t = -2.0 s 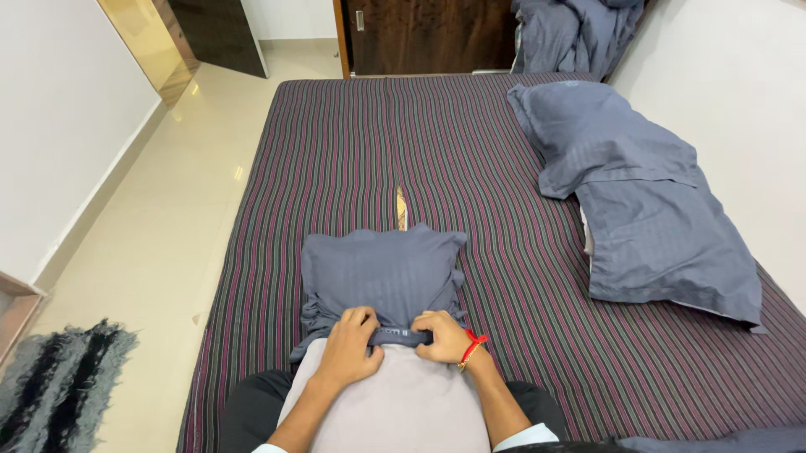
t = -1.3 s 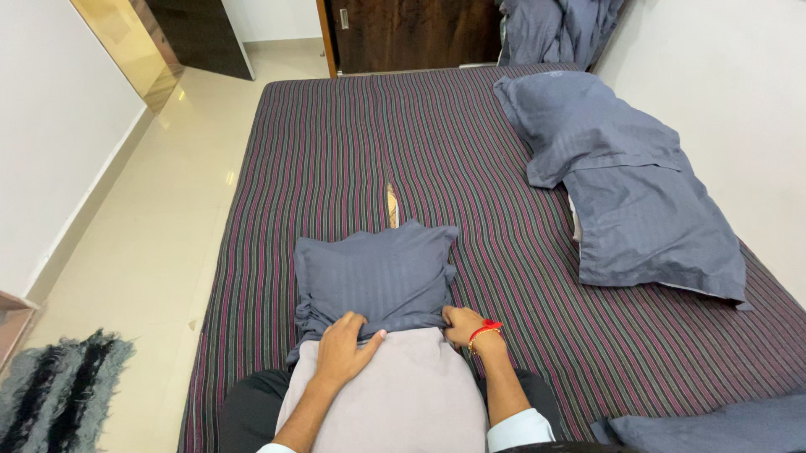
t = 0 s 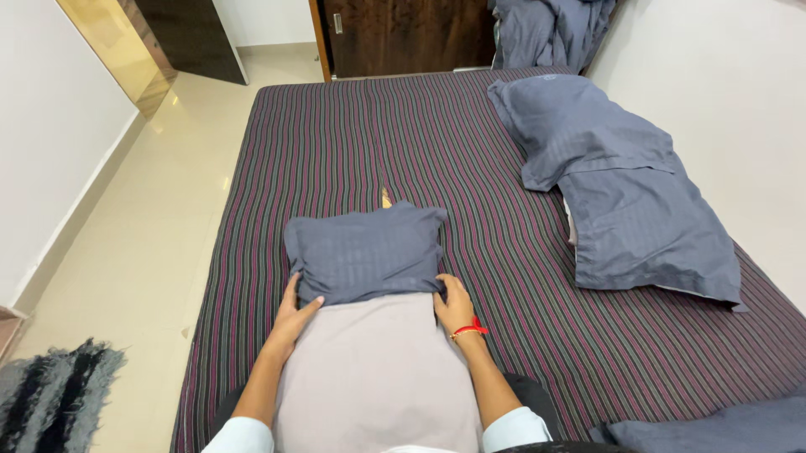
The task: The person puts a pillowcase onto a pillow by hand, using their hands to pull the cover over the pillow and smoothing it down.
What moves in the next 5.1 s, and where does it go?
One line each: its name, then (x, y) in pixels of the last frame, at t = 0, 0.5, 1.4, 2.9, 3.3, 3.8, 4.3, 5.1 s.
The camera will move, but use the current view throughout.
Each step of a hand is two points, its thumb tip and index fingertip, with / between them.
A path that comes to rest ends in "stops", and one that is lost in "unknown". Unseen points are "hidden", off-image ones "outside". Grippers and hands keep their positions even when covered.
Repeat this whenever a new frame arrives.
blue-grey pillowcase: (365, 254) (368, 260) (363, 261) (373, 269) (365, 264) (372, 271) (362, 294) (367, 292)
pale pink pillow: (375, 365) (384, 373) (384, 375) (377, 376) (363, 369) (363, 369) (368, 392) (382, 408)
left hand: (324, 300)/(299, 274) (379, 326)/(376, 313) (384, 328)/(384, 313) (356, 319)/(351, 301) (308, 311)/(309, 293) (321, 309)/(321, 284) (297, 399)/(303, 378) (331, 388)/(339, 372)
right hand: (436, 292)/(440, 276) (417, 310)/(416, 296) (435, 303)/(435, 293) (443, 344)/(442, 333) (419, 341)/(422, 330) (328, 265)/(335, 243) (334, 278)/(350, 245) (378, 305)/(380, 303)

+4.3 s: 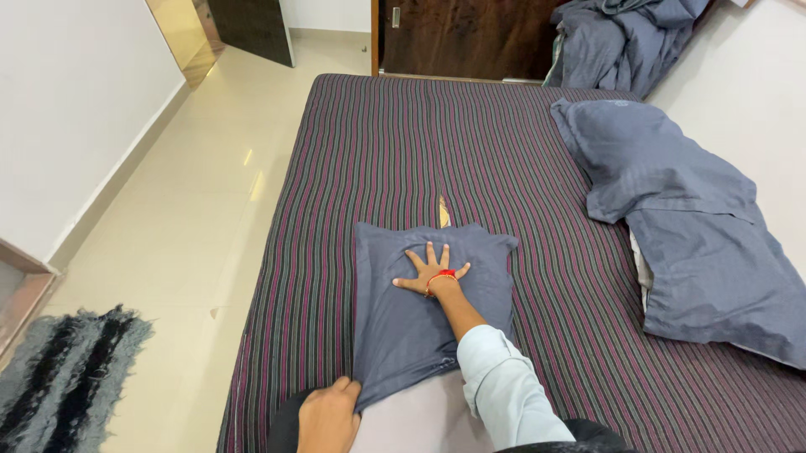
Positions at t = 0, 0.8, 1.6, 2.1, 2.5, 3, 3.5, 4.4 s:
blue-grey pillowcase: (422, 308) (436, 311) (420, 277) (418, 270) (416, 280) (422, 269) (427, 288) (430, 279)
pale pink pillow: (422, 415) (444, 439) (434, 400) (442, 393) (449, 394) (433, 380) (454, 413) (431, 394)
left hand: (349, 412)/(355, 389) (399, 413)/(406, 396) (389, 309)/(364, 273) (442, 359)/(437, 352) (460, 408)/(470, 336) (429, 347)/(436, 324) (450, 398)/(448, 365) (394, 333)/(380, 289)
right hand: (392, 286)/(408, 252) (440, 323)/(441, 322) (480, 326)/(495, 293) (474, 335)/(479, 322) (485, 342)/(486, 333) (492, 351)/(495, 340) (485, 369)/(485, 351) (479, 324)/(487, 300)

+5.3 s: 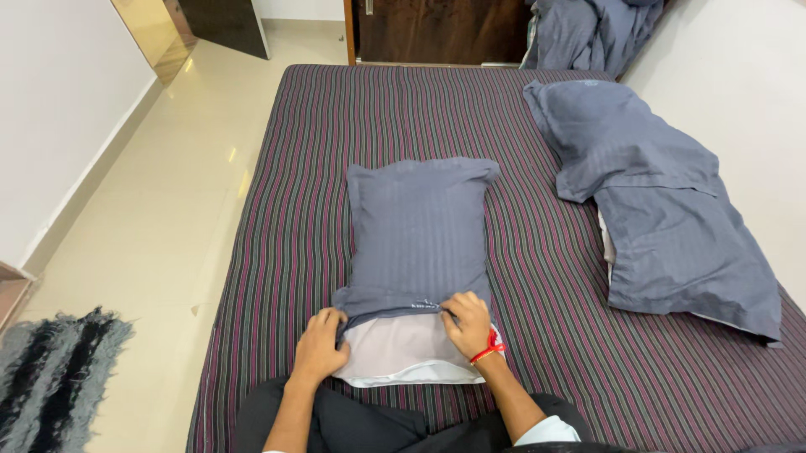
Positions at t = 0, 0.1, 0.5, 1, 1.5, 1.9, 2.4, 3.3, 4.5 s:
blue-grey pillowcase: (418, 239) (417, 245) (417, 250) (415, 249) (419, 253) (413, 260) (422, 260) stops
pale pink pillow: (405, 346) (404, 351) (399, 361) (395, 357) (400, 364) (411, 370) (423, 373) (431, 354) (402, 345)
left hand: (348, 343)/(346, 314) (358, 354)/(356, 307) (367, 350)/(357, 305) (358, 325)/(343, 297) (365, 322)/(334, 306) (373, 364)/(339, 335) (383, 358)/(377, 350) (373, 337)/(372, 312) (406, 291)/(409, 284)
right hand: (443, 314)/(443, 308) (437, 331)/(437, 325) (406, 345)/(408, 337) (410, 347)/(411, 330) (413, 335)/(423, 296) (410, 347)/(423, 293) (416, 351)/(414, 333) (488, 313)/(492, 299) (445, 359)/(448, 351)

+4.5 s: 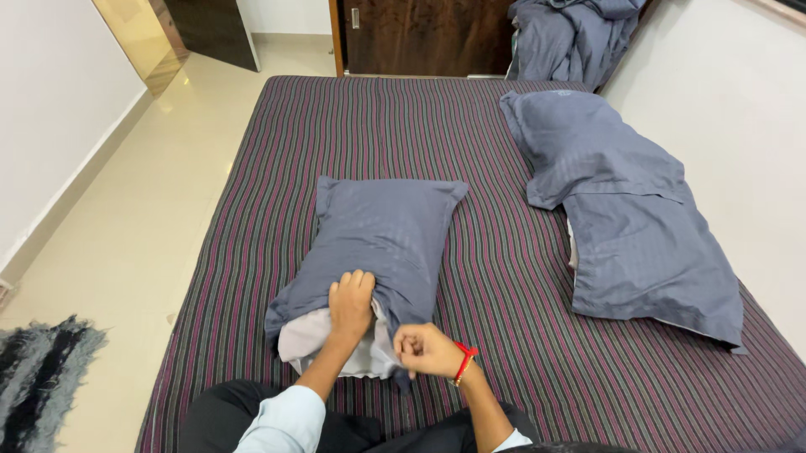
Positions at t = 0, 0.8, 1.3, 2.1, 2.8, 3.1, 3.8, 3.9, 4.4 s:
blue-grey pillowcase: (378, 258) (376, 276) (377, 278) (383, 241) (379, 244) (380, 242) (374, 240) (367, 237) (377, 249)
pale pink pillow: (359, 346) (324, 370) (325, 372) (340, 329) (332, 330) (314, 316) (418, 337) (355, 320) (401, 346)
left hand: (367, 293)/(369, 286) (312, 343)/(302, 327) (304, 309)/(300, 308) (293, 288)/(297, 284) (304, 307)/(303, 302) (292, 295)/(295, 292) (270, 319)/(262, 311) (270, 316)/(259, 303) (328, 329)/(332, 312)
right hand: (398, 359)/(402, 351) (414, 304)/(441, 294) (421, 295)/(425, 294) (427, 274)/(456, 254) (351, 332)/(366, 294) (308, 312)/(327, 255) (346, 312)/(339, 267) (376, 311)/(368, 290) (429, 341)/(431, 317)

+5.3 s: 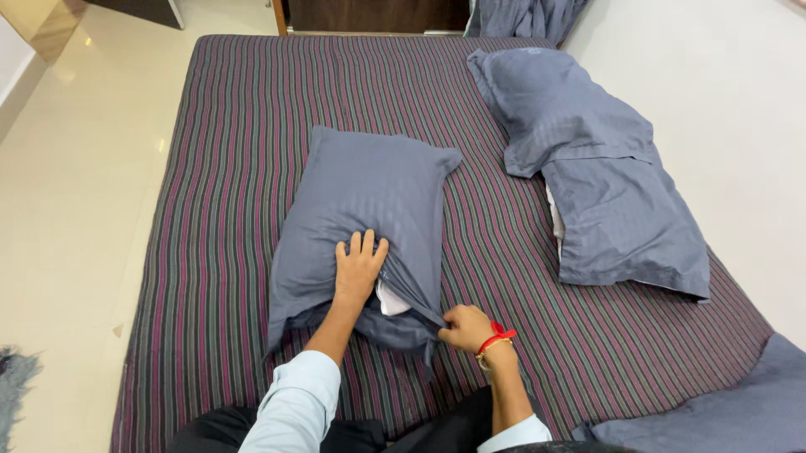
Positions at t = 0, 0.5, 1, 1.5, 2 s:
blue-grey pillowcase: (363, 235) (368, 239) (366, 240) (355, 245) (359, 254)
pale pink pillow: (392, 299) (396, 339) (396, 342) (396, 345) (376, 340)
left hand: (374, 259)/(382, 239) (311, 326)/(315, 318) (308, 314)/(292, 276) (306, 315)/(314, 266) (285, 330)/(294, 320)
right hand: (442, 331)/(451, 331) (433, 327)/(420, 317) (364, 355)/(363, 327) (359, 401)/(358, 383) (401, 328)/(395, 319)

